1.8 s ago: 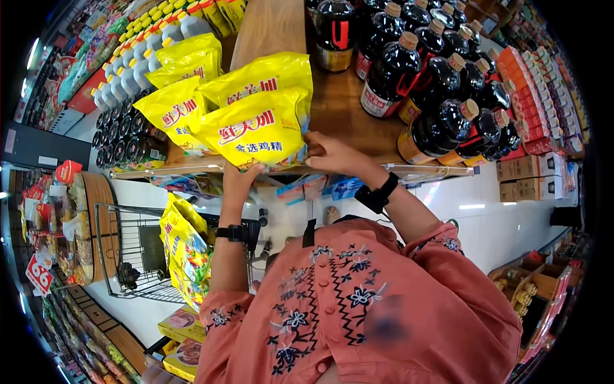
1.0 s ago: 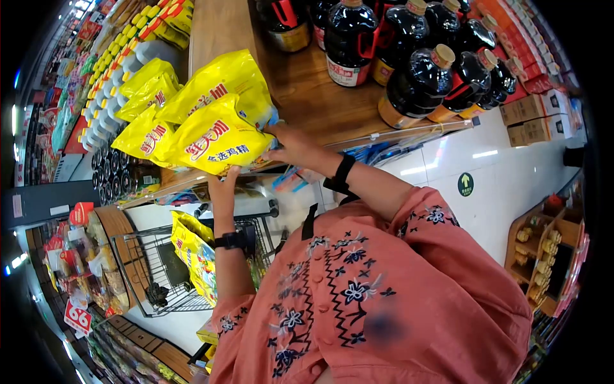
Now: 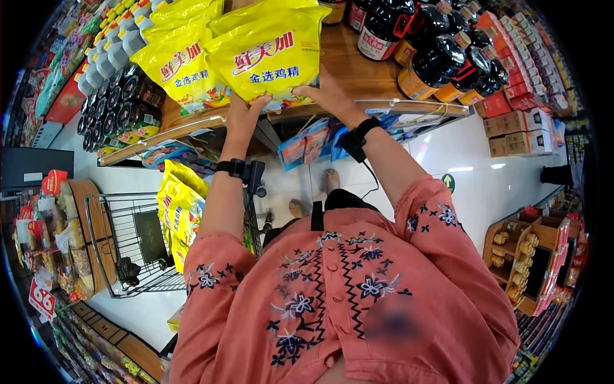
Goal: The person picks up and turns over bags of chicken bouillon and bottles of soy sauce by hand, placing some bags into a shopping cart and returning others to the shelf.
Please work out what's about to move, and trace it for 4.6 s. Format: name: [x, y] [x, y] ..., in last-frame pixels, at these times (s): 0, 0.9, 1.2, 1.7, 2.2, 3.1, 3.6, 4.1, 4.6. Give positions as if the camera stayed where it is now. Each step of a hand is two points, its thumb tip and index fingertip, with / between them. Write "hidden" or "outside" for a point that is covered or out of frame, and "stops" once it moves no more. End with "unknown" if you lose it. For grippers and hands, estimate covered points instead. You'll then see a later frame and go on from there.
yellow chicken bouillon bag: [268, 63] [268, 63] [266, 63] [312, 191] [313, 176] [274, 50] [273, 60] stops
left hand: [268, 97]/[253, 84] [258, 99]/[255, 90] [235, 96]/[233, 84] [293, 205]/[302, 191] [292, 205]/[288, 174] [255, 61]/[245, 51] [260, 82]/[244, 66] [264, 104]/[243, 89] [269, 106]/[243, 91]
right hand: [295, 90]/[305, 70] [297, 89]/[301, 69] [302, 94]/[301, 79] [338, 192]/[329, 185] [342, 192]/[334, 166] [306, 69]/[301, 58] [302, 92]/[302, 73] [301, 86]/[301, 68] [303, 100]/[311, 77]

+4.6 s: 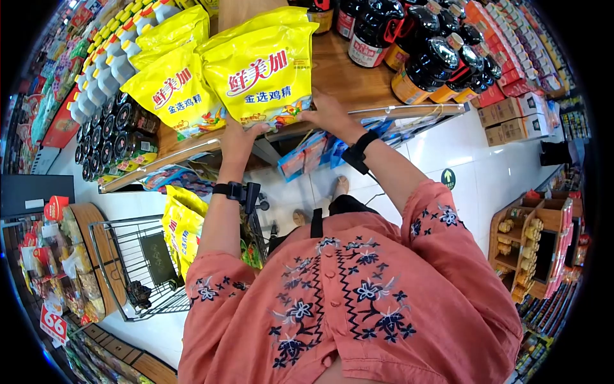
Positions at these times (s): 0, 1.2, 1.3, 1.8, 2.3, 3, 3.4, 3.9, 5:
yellow chicken bouillon bag: [184, 228] [184, 228] [184, 228] [184, 228] [189, 243] [186, 251] [169, 261] [184, 226] [267, 139]
left hand: [265, 126]/[238, 112] [195, 146]/[196, 140] [165, 185]/[167, 175] [179, 280]/[182, 279] [184, 257]/[190, 257] [179, 257]/[181, 253] [169, 267]/[164, 259] [166, 245]/[165, 228] [208, 154]/[215, 131]
right hand: [299, 117]/[305, 92] [319, 99]/[323, 96] [311, 116]/[312, 116] [256, 189]/[250, 186] [263, 198]/[259, 195] [264, 205]/[261, 203] [241, 217]/[239, 209] [216, 216]/[210, 203] [312, 150]/[297, 134]

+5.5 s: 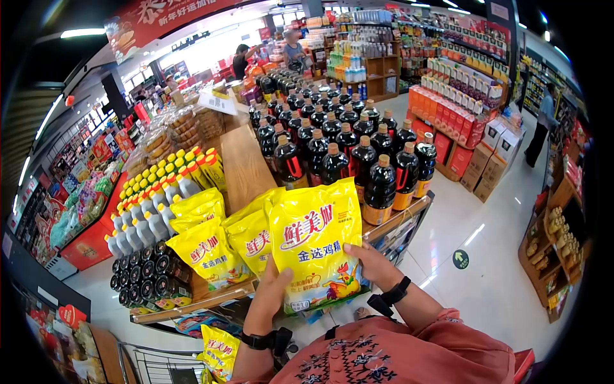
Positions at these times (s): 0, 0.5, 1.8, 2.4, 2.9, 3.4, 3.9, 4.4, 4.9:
yellow chicken bouillon bag: [318, 246] [334, 221] [334, 187] [325, 185] [334, 190] [325, 186] [315, 186] [310, 182] [305, 181]
left hand: [290, 269]/[283, 249] [322, 256]/[318, 244] [317, 166]/[312, 146] [310, 168]/[303, 164] [325, 169]/[323, 163] [310, 165]/[308, 161] [298, 161]/[297, 159] [293, 152]/[292, 144] [295, 140]/[291, 139]
right hand: [345, 247]/[334, 243] [360, 225]/[349, 223] [348, 194]/[343, 191] [335, 192]/[331, 189] [342, 206]/[343, 202] [338, 207]/[338, 200] [331, 207]/[332, 203] [325, 207]/[327, 209] [326, 210]/[328, 220]

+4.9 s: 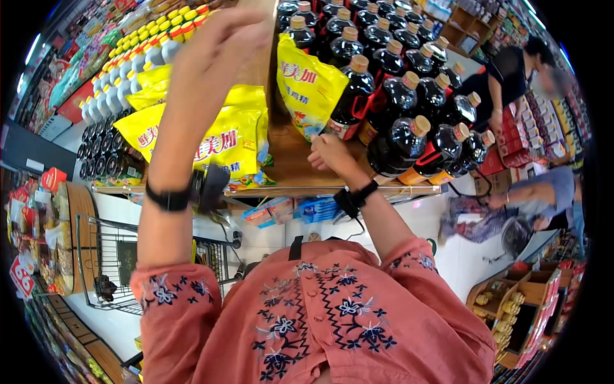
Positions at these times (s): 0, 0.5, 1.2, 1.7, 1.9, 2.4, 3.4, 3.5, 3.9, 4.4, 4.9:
yellow chicken bouillon bag: hidden hidden [158, 303] [161, 303] [160, 304] [147, 310] [131, 268] [133, 270] [141, 265] [140, 263] [181, 236]
left hand: [259, 30]/[262, 24] [201, 262]/[195, 257] [158, 318]/[163, 322] [161, 317]/[171, 319] [160, 317]/[170, 316] [152, 320]/[153, 319] [138, 279]/[142, 265] [138, 275]/[146, 259] [146, 268]/[155, 253] [144, 259]/[154, 247] [176, 238]/[184, 223]
right hand: [312, 137]/[311, 148] [248, 221]/[251, 225] [194, 258]/[200, 258] [196, 260]/[202, 259] [193, 263]/[200, 262] [189, 270]/[197, 269] [158, 257]/[159, 247] [161, 257]/[162, 247] [176, 249]/[177, 243] [170, 247]/[173, 238] [222, 227]/[219, 214]

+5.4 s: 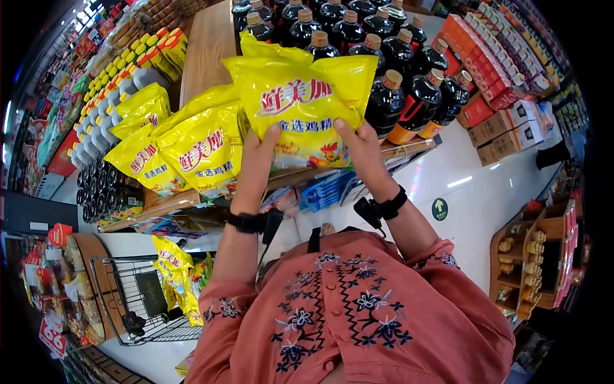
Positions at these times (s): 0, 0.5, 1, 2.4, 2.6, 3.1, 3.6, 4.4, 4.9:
yellow chicken bouillon bag: [303, 110] [289, 97] stops
yellow chicken bouillon bag: [174, 264] [174, 264] [174, 264] [174, 264] [174, 264] [176, 257] [180, 258] [143, 295] [172, 276]
left hand: [279, 126]/[276, 117] [268, 107]/[260, 102] [278, 120]/[263, 117] [221, 269]/[223, 264] [210, 291]/[215, 289] [155, 261]/[150, 257] [161, 248]/[163, 246] [103, 316]/[105, 311] [120, 288]/[130, 277]
right hand: [336, 122]/[332, 113] [316, 105]/[317, 98] [318, 120]/[322, 113] [247, 213]/[248, 216] [221, 240]/[224, 241] [216, 251]/[219, 250] [236, 248]/[238, 247] [170, 332]/[154, 309] [175, 284]/[176, 284]

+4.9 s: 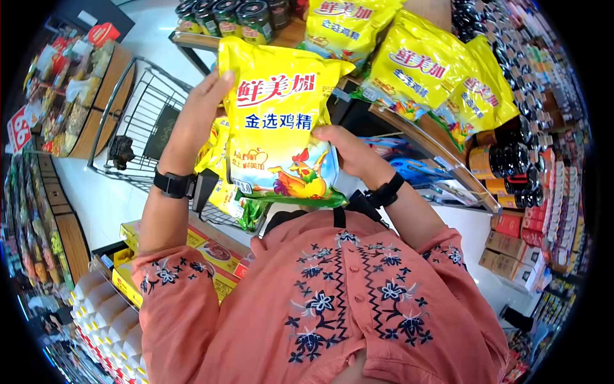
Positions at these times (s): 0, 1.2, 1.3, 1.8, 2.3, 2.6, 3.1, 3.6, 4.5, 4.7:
yellow chicken bouillon bag: [281, 123] [311, 161] [317, 161] [337, 163] [389, 142] [446, 135] [468, 115] [471, 117] [458, 115] [474, 126]
left hand: [232, 73]/[244, 78] [278, 151]/[290, 152] [287, 152]/[300, 152] [308, 139]/[323, 145] [388, 126]/[393, 126] [448, 123]/[443, 118] [479, 105]/[474, 97] [495, 113]/[487, 94] [522, 100]/[521, 92] [519, 133]/[519, 127]
right hand: [313, 130]/[294, 133] [343, 147]/[324, 147] [338, 156]/[323, 151] [371, 173]/[355, 153] [420, 171]/[413, 151] [468, 167]/[463, 156] [480, 136]/[482, 128] [481, 141]/[486, 135] [480, 141]/[483, 138] [481, 144]/[484, 140]

